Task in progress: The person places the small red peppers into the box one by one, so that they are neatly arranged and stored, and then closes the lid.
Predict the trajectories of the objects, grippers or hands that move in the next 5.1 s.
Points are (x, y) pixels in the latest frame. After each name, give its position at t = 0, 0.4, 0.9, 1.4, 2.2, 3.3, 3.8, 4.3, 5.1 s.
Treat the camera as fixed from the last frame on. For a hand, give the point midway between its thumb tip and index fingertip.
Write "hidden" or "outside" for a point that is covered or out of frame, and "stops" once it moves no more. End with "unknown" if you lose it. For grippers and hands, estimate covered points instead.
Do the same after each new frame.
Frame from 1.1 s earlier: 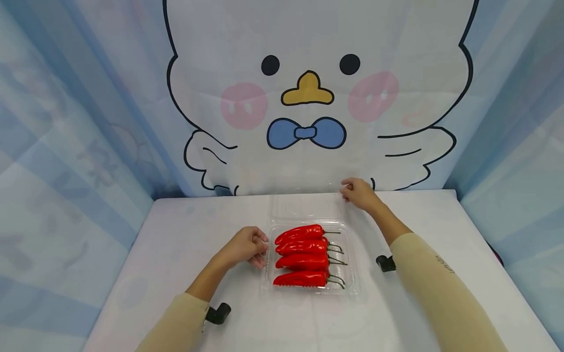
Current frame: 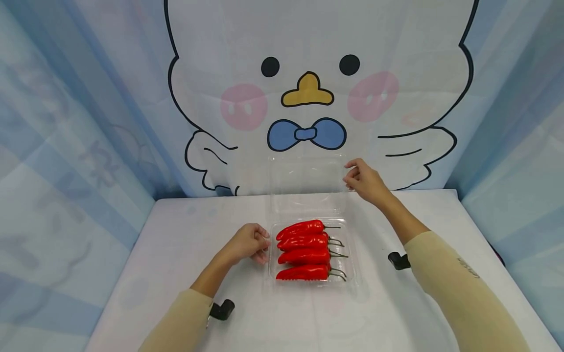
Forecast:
clear plastic clamshell box of red peppers: (311, 244) (311, 242) (311, 237) (312, 233) stops
left hand: (272, 240) (272, 236) (273, 230) (274, 227) (272, 222) (272, 245) (274, 253) stops
right hand: (346, 173) (349, 173) (353, 179) (358, 199) (360, 228) (360, 236) (357, 241) (357, 244) (358, 257)

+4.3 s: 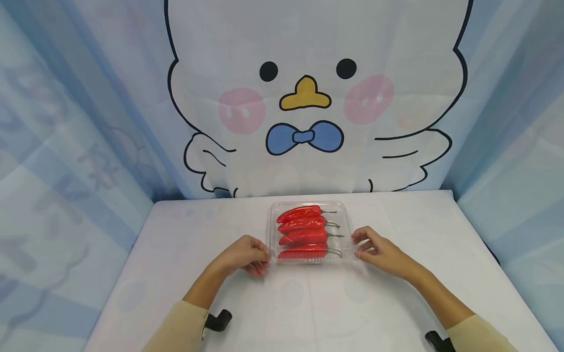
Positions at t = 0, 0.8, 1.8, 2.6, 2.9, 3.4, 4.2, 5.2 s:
right hand: (354, 245) (355, 257) (355, 259) (356, 259) (357, 258) (356, 257) (366, 247) unknown

